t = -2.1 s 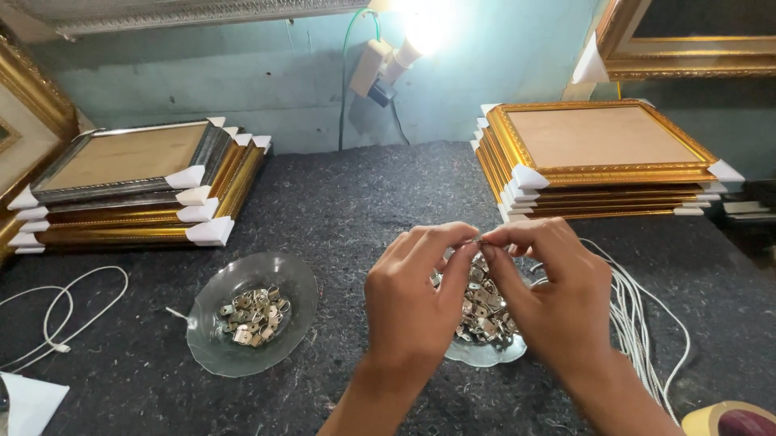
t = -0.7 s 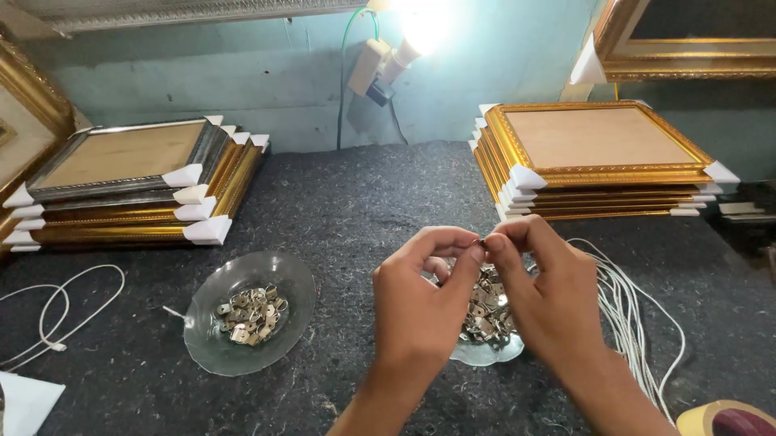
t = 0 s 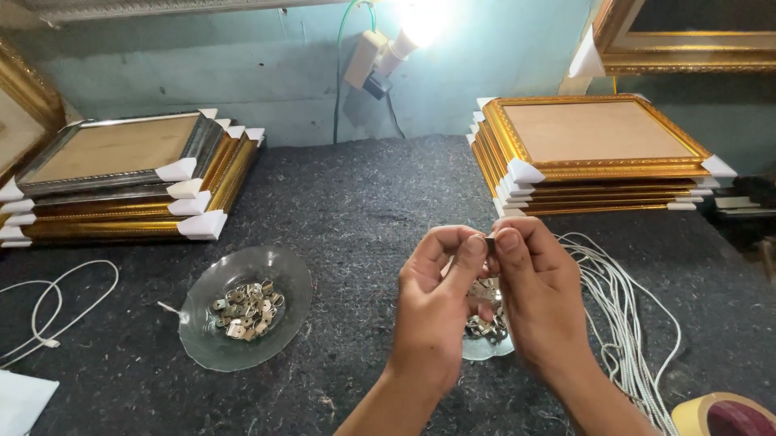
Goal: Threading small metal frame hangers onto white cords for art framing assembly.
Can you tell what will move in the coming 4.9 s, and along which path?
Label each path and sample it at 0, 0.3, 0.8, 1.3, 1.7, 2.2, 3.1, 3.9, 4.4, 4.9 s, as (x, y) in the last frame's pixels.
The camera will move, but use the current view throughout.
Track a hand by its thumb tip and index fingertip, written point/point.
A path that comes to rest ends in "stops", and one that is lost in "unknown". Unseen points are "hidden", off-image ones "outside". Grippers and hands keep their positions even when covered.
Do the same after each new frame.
small metal frame hanger: (490, 243) (486, 241) (481, 230) (473, 231) (472, 233) (468, 234) (475, 247) (437, 238) (202, 254) hidden
left hand: (482, 241)/(483, 245) (475, 237)/(476, 242) (471, 236)/(479, 229) (459, 235)/(452, 218) (464, 241)/(468, 240) (460, 237)/(468, 225) (463, 250)/(473, 240) (426, 246)/(428, 231) (202, 251)/(197, 251) (78, 217)/(87, 207)
right hand: (504, 236)/(492, 246) (500, 229)/(490, 247) (494, 227)/(480, 234) (482, 240)/(480, 216) (482, 241)/(481, 229) (471, 249)/(484, 245) (475, 252)/(492, 287) (492, 229)/(493, 266) (485, 242)/(488, 260) (497, 230)/(501, 250)

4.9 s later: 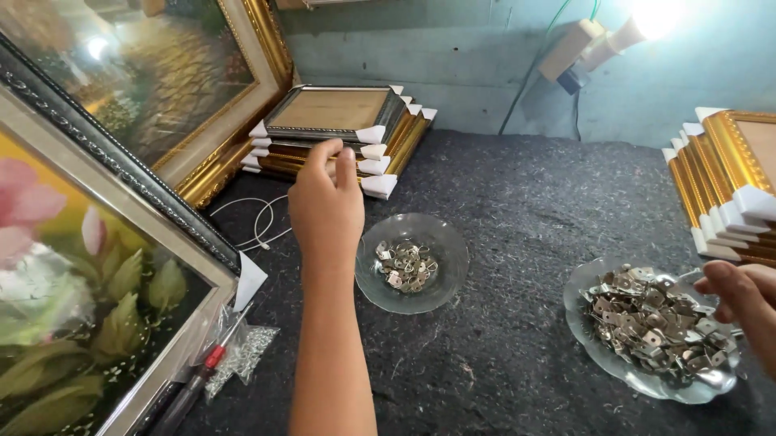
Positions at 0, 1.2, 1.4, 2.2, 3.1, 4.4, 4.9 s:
left hand: (346, 153)/(345, 147) (605, 308)/(610, 314) (608, 295)/(613, 300) (632, 264)/(634, 246) (629, 257)/(632, 252) (634, 262)/(635, 254) (627, 256)/(627, 247)
right hand: (710, 260)/(701, 285) (644, 342)/(628, 318) (629, 332)/(624, 329) (667, 318)/(667, 311) (645, 337)/(641, 334) (646, 337)/(636, 330) (648, 344)/(642, 335)

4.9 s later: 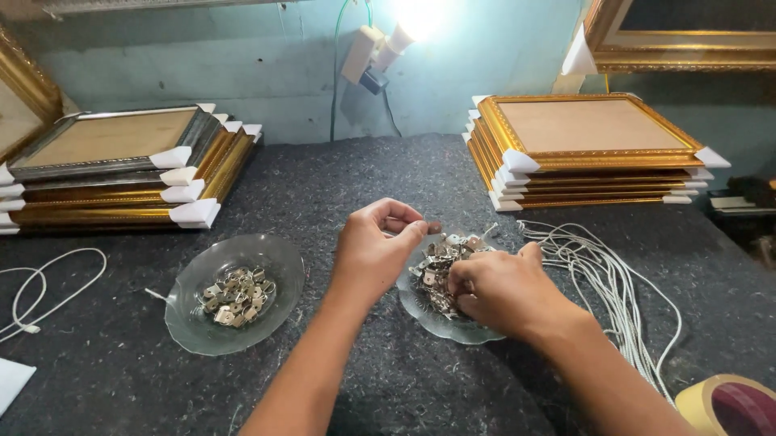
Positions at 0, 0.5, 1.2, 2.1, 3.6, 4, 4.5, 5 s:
small metal frame hanger: (433, 228) (432, 228) (451, 217) (450, 212) (453, 201) (463, 206) stops
left hand: (419, 229)/(420, 222) (419, 230)/(420, 221) (432, 220)/(440, 208) (433, 214)/(438, 200) (445, 213)/(445, 195) (455, 216)/(455, 198) (455, 216)/(458, 199) (454, 210)/(457, 201)
right hand: (465, 303)/(460, 298) (454, 280)/(459, 276) (468, 216)/(471, 202) (469, 216)/(464, 203) (450, 225)/(463, 186) (452, 228)/(463, 197) (463, 219)/(468, 204) (476, 198)/(467, 199)

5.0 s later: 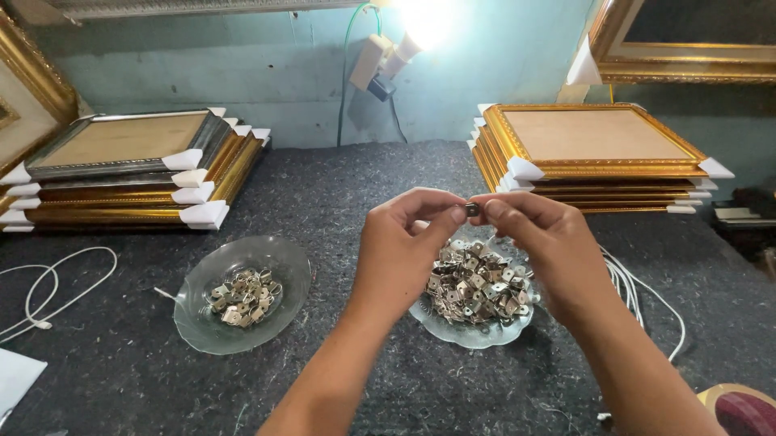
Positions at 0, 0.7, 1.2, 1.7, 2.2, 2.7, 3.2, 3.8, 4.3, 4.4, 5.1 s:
right hand: (484, 203)/(474, 204) (485, 204)/(474, 213) (485, 204)/(469, 208) (488, 196)/(468, 207) (487, 200)/(464, 216) (490, 197)/(475, 219) (487, 197)/(467, 201) (478, 206)/(484, 195) (472, 210)/(478, 202) (472, 210)/(479, 204) (472, 223)/(475, 211)

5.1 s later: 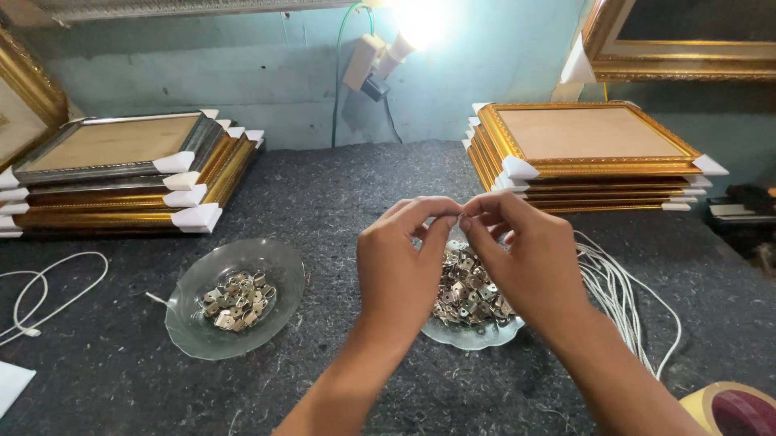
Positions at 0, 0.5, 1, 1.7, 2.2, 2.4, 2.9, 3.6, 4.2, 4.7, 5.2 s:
small metal frame hanger: (461, 216) (469, 216) (468, 210) (466, 202) (469, 205) (468, 207) (457, 200) (256, 205) hidden hidden hidden
left hand: (452, 220)/(463, 211) (459, 222)/(469, 210) (470, 235)/(478, 210) (454, 219)/(461, 213) (463, 217)/(466, 209) (463, 216)/(466, 212) (450, 208)/(452, 206) (246, 203)/(254, 218) (106, 200)/(120, 216) (250, 137)/(261, 127) (414, 239)/(413, 228)
right hand: (464, 223)/(467, 212) (472, 222)/(466, 226) (479, 222)/(482, 221) (473, 206)/(470, 209) (477, 202)/(466, 203) (476, 207)/(466, 204) (500, 190)/(472, 190) (525, 176)/(496, 179) unknown

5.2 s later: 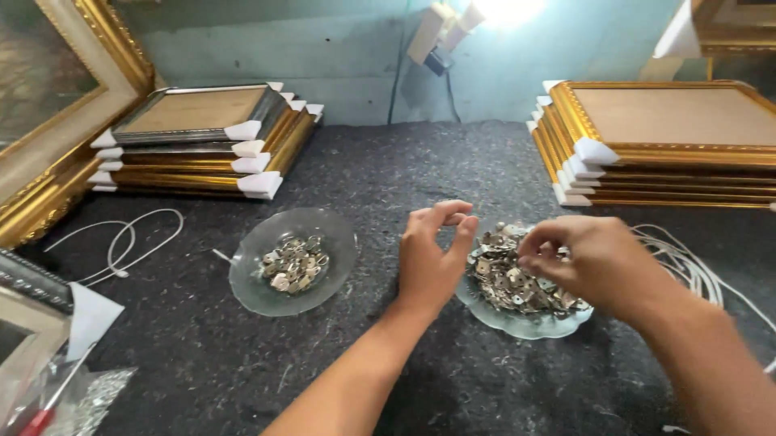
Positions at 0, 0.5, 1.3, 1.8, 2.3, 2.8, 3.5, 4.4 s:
small metal frame hanger: hidden (511, 246) (489, 227) (485, 221) (513, 203) (519, 191) (518, 192) (511, 193)
left hand: (471, 220)/(471, 209) (512, 256)/(509, 239) (481, 226)/(480, 215) (474, 218)/(473, 209) (503, 206)/(501, 195) (499, 199)/(505, 183) (502, 191)/(506, 184) (502, 183)/(505, 174)
right hand: (523, 263)/(522, 265) (516, 262)/(519, 257) (520, 280)/(502, 263) (516, 278)/(520, 278) (547, 205)/(534, 183) (542, 192)/(533, 176) (534, 192)/(528, 176) (528, 210)/(529, 191)

